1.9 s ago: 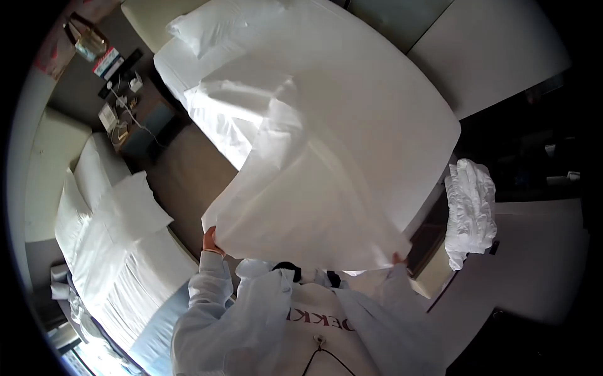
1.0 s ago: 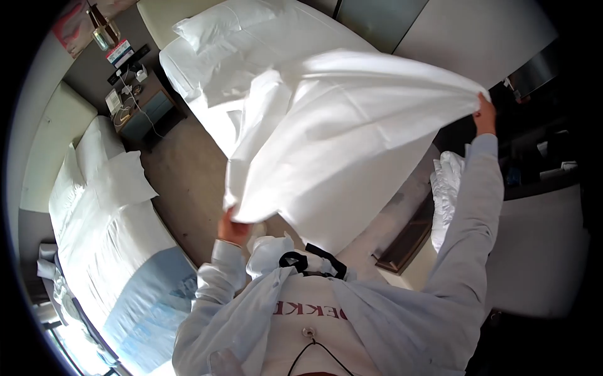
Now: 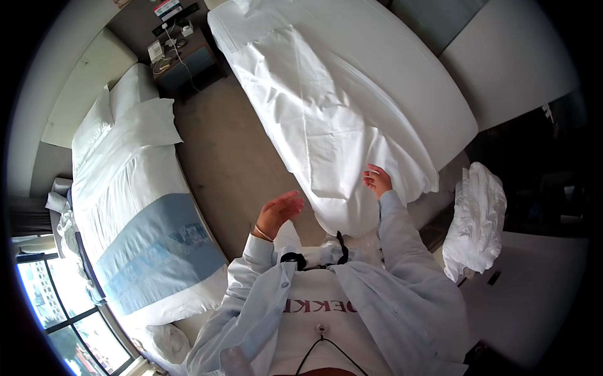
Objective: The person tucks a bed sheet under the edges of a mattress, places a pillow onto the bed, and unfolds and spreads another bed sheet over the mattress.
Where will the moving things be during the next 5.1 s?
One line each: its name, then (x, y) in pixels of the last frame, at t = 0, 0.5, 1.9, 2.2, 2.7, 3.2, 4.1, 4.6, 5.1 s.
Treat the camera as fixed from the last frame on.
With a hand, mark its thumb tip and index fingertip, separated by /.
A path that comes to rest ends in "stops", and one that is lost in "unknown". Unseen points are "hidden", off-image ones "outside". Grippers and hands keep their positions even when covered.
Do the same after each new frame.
white flat bed sheet: (325, 127) (325, 127) (324, 106) (315, 136) (309, 140) (309, 165) (268, 62) (299, 129) (299, 129)
left hand: (285, 200)/(295, 193) (189, 172)/(196, 166) (259, 55)/(267, 73) (251, 71)/(253, 89) (262, 70)/(258, 92) (255, 95)/(259, 108) outside (208, 49)/(208, 50) (213, 30)/(213, 34)
right hand: (369, 175)/(367, 167) (279, 142)/(277, 137) (301, 41)/(294, 38) (287, 30)/(278, 25) (288, 24)/(279, 19) (284, 36)/(272, 26) (329, 43)/(313, 45) (268, 32)/(270, 33) (245, 40)/(241, 49)

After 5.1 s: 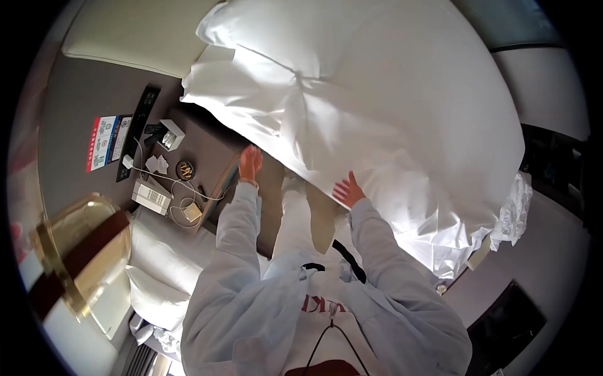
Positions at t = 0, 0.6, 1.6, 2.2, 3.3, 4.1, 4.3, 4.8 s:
white flat bed sheet: (349, 150) (350, 155) (381, 151) (427, 182) stops
left hand: (254, 149)/(253, 148) (241, 106)/(242, 113) (329, 145)/(336, 139) (443, 278)/(446, 273) (484, 296)/(483, 297) (501, 266)/(500, 268) (512, 257)/(512, 259) (499, 241)/(498, 239)
right hand: (351, 170)/(342, 179) (383, 170)/(375, 166) (423, 214)/(415, 198) (410, 346)/(416, 342) (452, 337)/(454, 337) (502, 292)/(504, 290) (507, 278)/(508, 276) (506, 231)/(504, 227)

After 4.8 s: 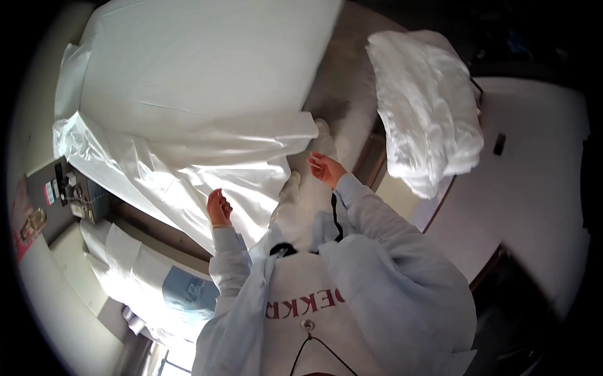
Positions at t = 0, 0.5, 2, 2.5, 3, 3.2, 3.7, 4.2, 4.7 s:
white flat bed sheet: (193, 164) (207, 147) (176, 207) (178, 185) (160, 101) (212, 97) (217, 104) (217, 108) (218, 103)
left hand: (219, 191)/(222, 188) (276, 137)/(276, 135) (199, 291)/(202, 285) (135, 291)/(135, 287) (189, 295)/(191, 297) (232, 233)/(231, 234) (241, 186)/(251, 184) (201, 201)/(203, 206) (199, 180)/(183, 173)
right hand: (318, 160)/(315, 153) (299, 122)/(307, 124) outside (306, 52)/(300, 46) unknown

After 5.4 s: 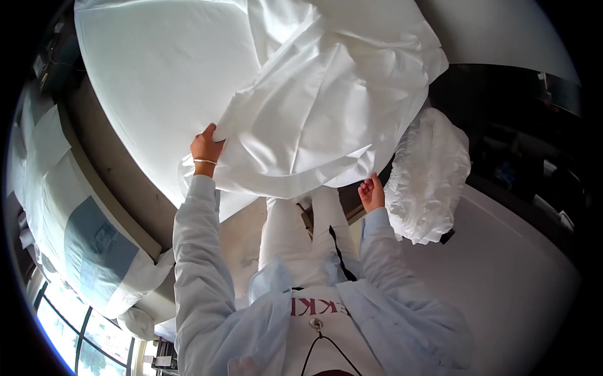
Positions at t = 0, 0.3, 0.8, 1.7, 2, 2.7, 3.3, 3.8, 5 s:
white flat bed sheet: (316, 94) (287, 101) (263, 94) (263, 94) (263, 94) (150, 10) (131, 47) (105, 16) (114, 52)
left hand: (223, 139)/(212, 132) (162, 205)/(161, 212) (189, 262)/(180, 258) (97, 234)/(98, 232) (107, 167)/(111, 166) (104, 35)/(116, 43) (120, 75)/(123, 69) outside (38, 128)/(41, 126)
right hand: (375, 174)/(372, 178) (354, 175)/(351, 169) (328, 197)/(326, 187) (241, 227)/(244, 209) (206, 112)/(218, 98) (70, 122)/(66, 108) (28, 193)/(22, 182) (34, 202)/(30, 193) (64, 87)/(75, 86)

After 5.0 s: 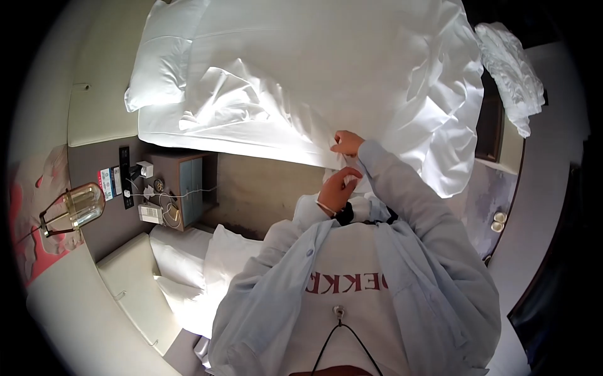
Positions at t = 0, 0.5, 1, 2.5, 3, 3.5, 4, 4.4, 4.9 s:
white flat bed sheet: (353, 103) (352, 94) (351, 77) (335, 108) (281, 99) (294, 97) (277, 79) (255, 82) (240, 87)
left hand: (355, 183)/(357, 179) (280, 97)/(278, 107) (258, 54)/(261, 58) (251, 98)/(238, 83) (148, 111)/(145, 108) (218, 135)/(200, 125) (127, 93)/(126, 92) (125, 181)/(130, 177) (145, 176)/(149, 172)
right hand: (329, 150)/(337, 145) (342, 170)/(332, 166) (383, 139)/(376, 131) (316, 133)/(316, 133) (270, 107)/(266, 101) (240, 157)/(235, 160) (234, 140)/(240, 128) (210, 109)/(220, 99) (157, 147)/(155, 130)

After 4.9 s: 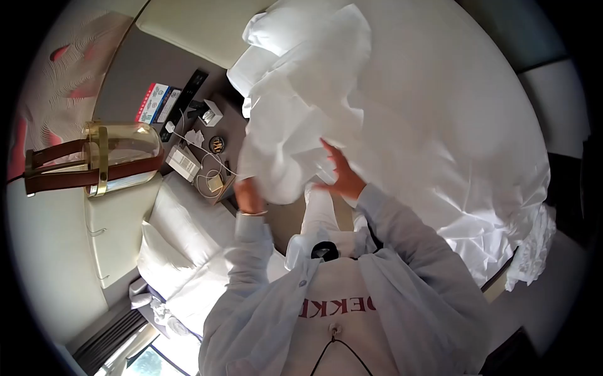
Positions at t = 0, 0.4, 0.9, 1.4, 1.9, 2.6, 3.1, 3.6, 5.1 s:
white flat bed sheet: (386, 132) (405, 121) (418, 109) (372, 138) (356, 142) (385, 70) (388, 126) stops
left hand: (253, 172)/(256, 167) (316, 114)/(306, 86) (303, 109)/(316, 82) (193, 133)/(196, 128) (188, 179)/(192, 176) (178, 68)/(190, 64) (244, 102)/(249, 105) (338, 127)/(341, 128) outside
right hand: (319, 174)/(326, 146) (413, 14)/(416, 12) (328, 77)/(328, 64) (315, 75)/(316, 58) (338, 63)/(335, 53) unknown

